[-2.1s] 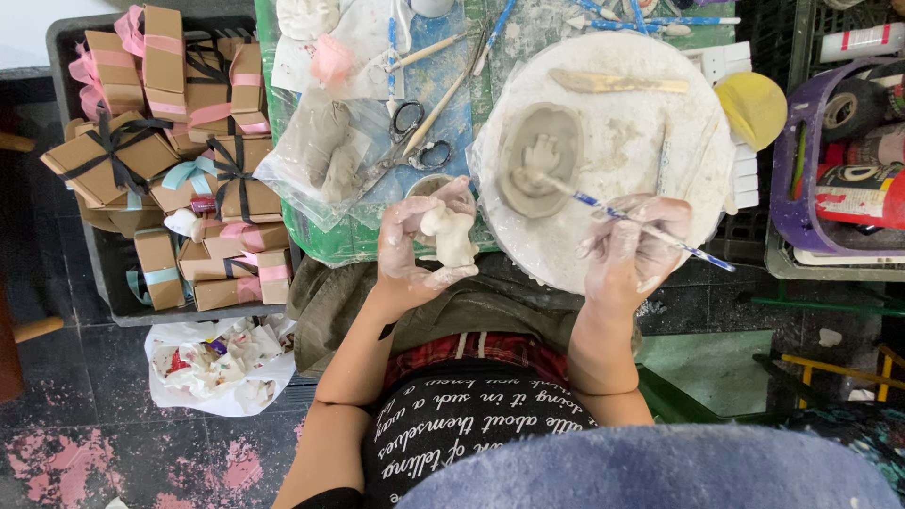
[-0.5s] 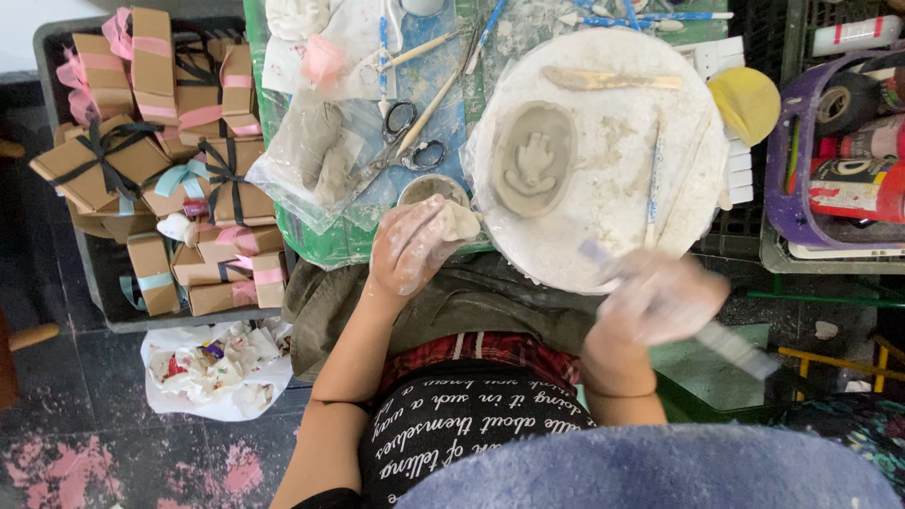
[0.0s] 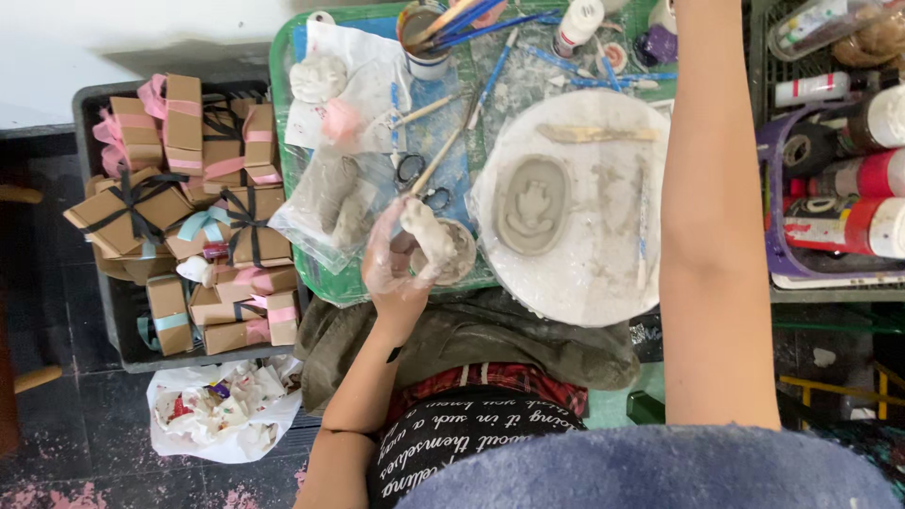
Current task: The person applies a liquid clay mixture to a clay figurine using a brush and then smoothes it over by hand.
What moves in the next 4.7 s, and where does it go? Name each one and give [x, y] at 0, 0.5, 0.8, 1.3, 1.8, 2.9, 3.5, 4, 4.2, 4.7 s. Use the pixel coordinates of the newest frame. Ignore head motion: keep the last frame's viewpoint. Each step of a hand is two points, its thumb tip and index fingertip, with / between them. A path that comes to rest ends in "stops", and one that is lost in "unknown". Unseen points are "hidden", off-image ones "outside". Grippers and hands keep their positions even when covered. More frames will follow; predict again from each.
small clay figurine: [428, 235] [460, 245] [466, 244] [479, 243] [480, 238] [480, 240] [481, 247] [484, 249] [481, 248] [477, 245]
long blue paintbrush: [646, 309] [632, 303] [625, 300] [598, 295] [592, 291] [588, 291] [598, 289] [611, 285] [608, 267] [599, 287]
left hand: [451, 250]/[399, 198] [459, 258]/[444, 236] [462, 254]/[455, 241] [465, 247]/[463, 246] [465, 247]/[466, 238] [485, 264]/[465, 211] [484, 271]/[468, 220] [486, 274]/[471, 223] [486, 272]/[469, 222] [482, 266]/[466, 220]

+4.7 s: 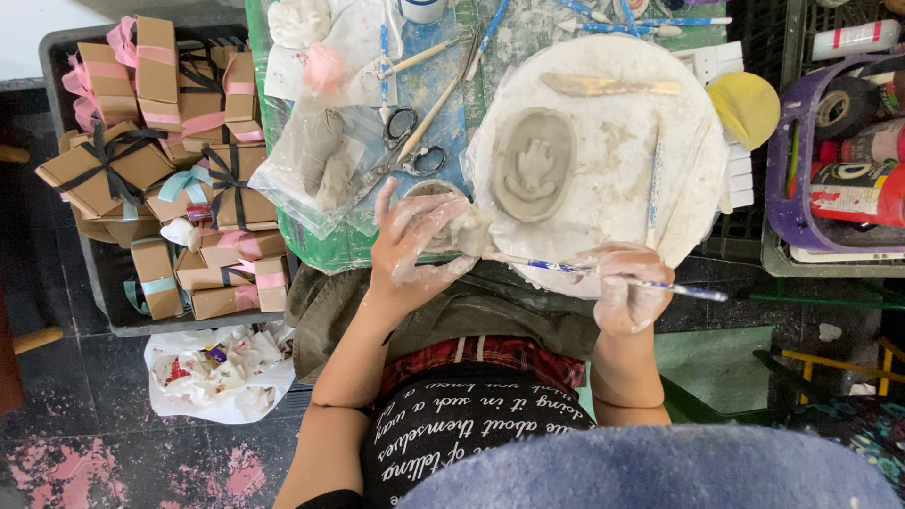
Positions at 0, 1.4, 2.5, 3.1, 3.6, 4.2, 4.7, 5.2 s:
small clay figurine: [471, 232] [468, 228] [467, 226] [470, 228] [472, 235] [475, 237] [467, 226] [441, 212]
long blue paintbrush: [604, 276] [618, 288] [609, 283] [592, 300] [605, 297] [596, 295] [655, 270] hidden
left hand: [477, 253]/[458, 205] [479, 256]/[456, 194] [481, 251]/[452, 193] [481, 258]/[457, 194] [490, 275]/[459, 205] [492, 270]/[462, 205] [482, 256]/[458, 197] [440, 238]/[442, 186]
right hand: [624, 277]/[626, 266] [626, 302]/[619, 285] [630, 292]/[626, 278] [607, 299]/[603, 289] [628, 309]/[619, 294] [624, 298]/[615, 290] [695, 270]/[662, 267] outside

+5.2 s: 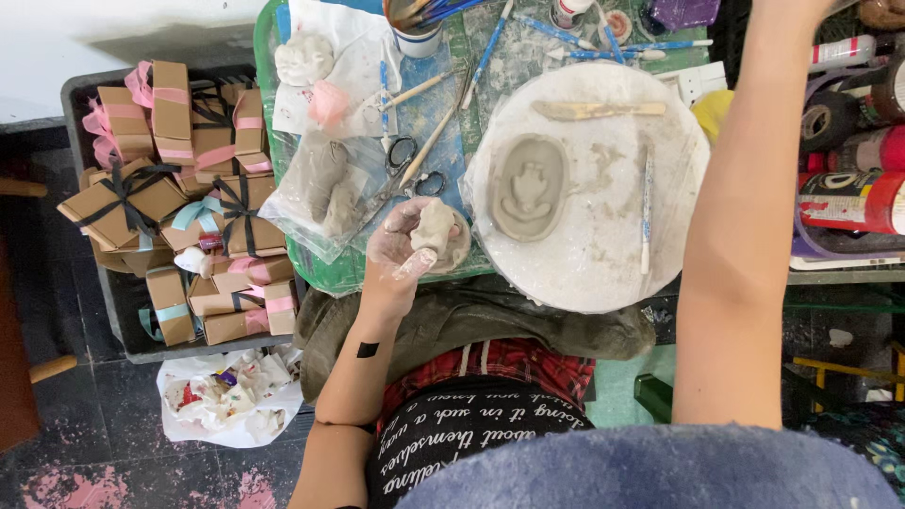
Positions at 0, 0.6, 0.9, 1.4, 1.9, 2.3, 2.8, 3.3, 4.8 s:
small clay figurine: [434, 229] [435, 225] [447, 223] [456, 222] [457, 221] [457, 221] [457, 221] [454, 218] [467, 239]
long blue paintbrush: hidden hidden hidden [585, 242] [575, 245] [596, 236] [574, 253] [598, 250] [609, 232]
left hand: [434, 254]/[435, 204] [447, 257]/[429, 206] [459, 249]/[436, 203] [469, 255]/[442, 214] [472, 251]/[445, 214] [473, 249]/[442, 212] [475, 245]/[436, 207] [475, 246]/[437, 199] [476, 264]/[453, 213]
right hand: outside outside [698, 105]/[720, 98] [579, 240]/[597, 227] [583, 235]/[595, 227] [589, 233]/[600, 225] [574, 248]/[585, 238] [593, 241]/[605, 233] [598, 232]/[599, 227]

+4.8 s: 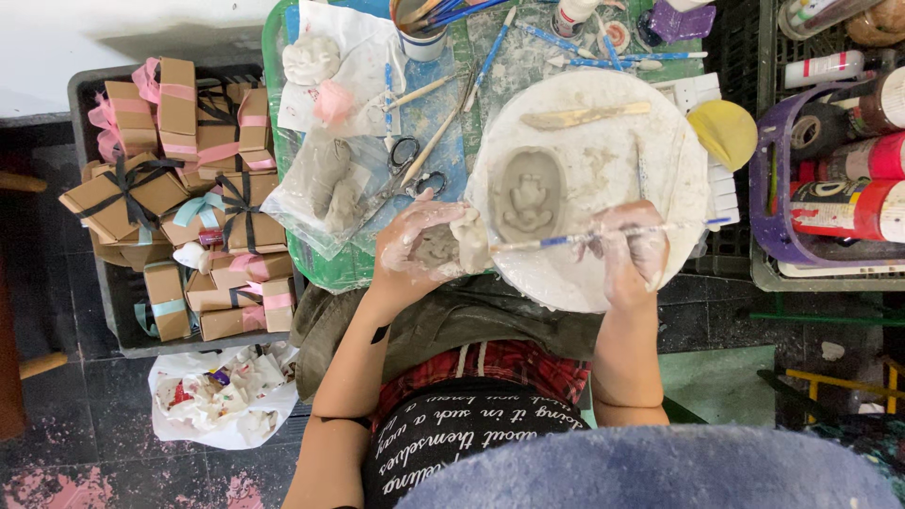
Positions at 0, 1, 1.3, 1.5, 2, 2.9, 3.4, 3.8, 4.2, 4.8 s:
small clay figurine: [471, 239] [476, 247] [471, 246] [472, 247] [474, 250] [482, 252] [484, 257] [485, 259] [484, 253] [504, 259]
long blue paintbrush: [611, 235] [620, 269] [625, 260] [599, 242] [623, 233] [616, 228] [627, 254] [646, 214] [546, 245] [557, 243]
left hand: [479, 264]/[458, 212] [478, 276]/[464, 217] [479, 278]/[461, 214] [478, 280]/[462, 216] [479, 273]/[459, 226] [485, 264]/[472, 235] [489, 273]/[473, 240] [486, 276]/[471, 244] [495, 282]/[469, 214] [500, 285]/[503, 224]
right hand: [600, 235]/[601, 229] [608, 264]/[603, 259] [624, 253]/[615, 248] [596, 244]/[592, 238] [641, 231]/[637, 222] [629, 221]/[624, 220] [628, 257]/[633, 240] [650, 206]/[646, 207] [513, 276]/[540, 250] [514, 278]/[554, 243]

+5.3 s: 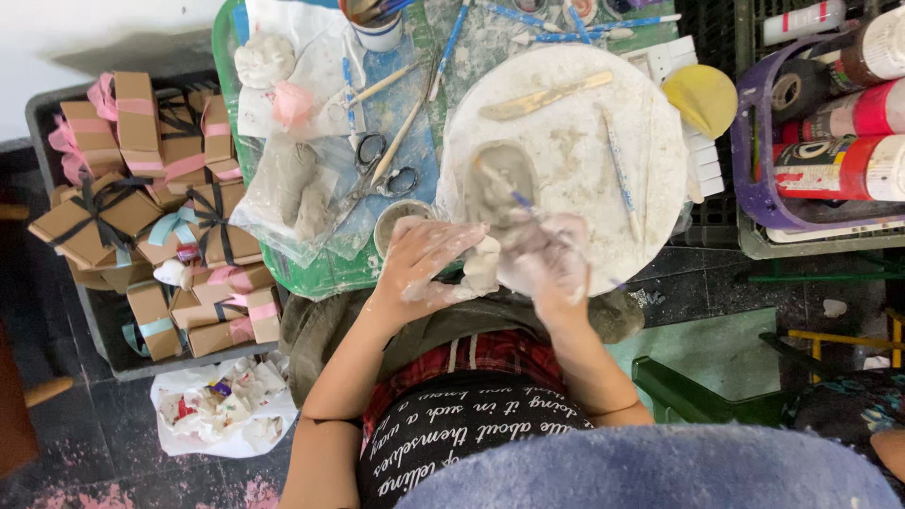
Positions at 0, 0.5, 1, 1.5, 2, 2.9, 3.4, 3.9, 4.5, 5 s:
small clay figurine: [482, 264] [429, 238] [436, 233] [456, 235] [463, 234] [460, 235] [460, 235] [460, 237] stops
long blue paintbrush: [544, 226] [566, 227] [588, 227] [611, 228] [590, 223] [586, 244] [590, 252] [618, 233] [609, 234] [612, 223]
left hand: [475, 288]/[477, 230] [442, 256]/[412, 210] [445, 254]/[415, 213] [452, 250]/[444, 219] [455, 255]/[450, 221] [452, 252]/[451, 220] [455, 253]/[449, 221] [462, 255]/[449, 222] [457, 254]/[450, 224] [447, 253]/[459, 230]
right hand: [525, 255]/[543, 221] outside outside [622, 228]/[624, 217] [606, 213]/[608, 205] [584, 245]/[596, 229] [586, 252]/[603, 235] [616, 228]/[619, 219] [612, 224]/[617, 215] [603, 222]/[609, 209]

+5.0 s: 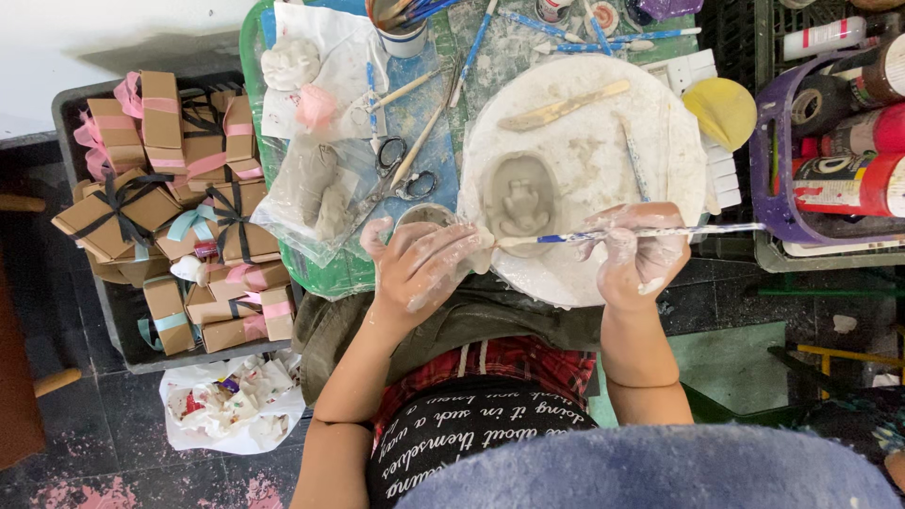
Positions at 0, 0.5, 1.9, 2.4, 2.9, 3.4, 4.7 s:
small clay figurine: [479, 249] [471, 242] [458, 247] [422, 243] [354, 245] [359, 246] [365, 241]
long blue paintbrush: [629, 233] [631, 251] [598, 199] stops
clay-covered blue sculpting tool: [635, 165] [635, 165] [635, 165] [671, 178] [497, 261] [475, 266] [453, 264]
left hand: [460, 260]/[474, 237] [470, 259]/[464, 227] [473, 265]/[443, 225] [436, 250]/[402, 217] [385, 252]/[327, 228] [383, 257]/[333, 229] [387, 254]/[341, 225]
right hand: [619, 232]/[626, 219] [632, 247]/[637, 235] [660, 211]/[669, 189] [666, 216]/[678, 193] [520, 273]/[517, 259] [495, 272]/[490, 260] [501, 272]/[497, 265]

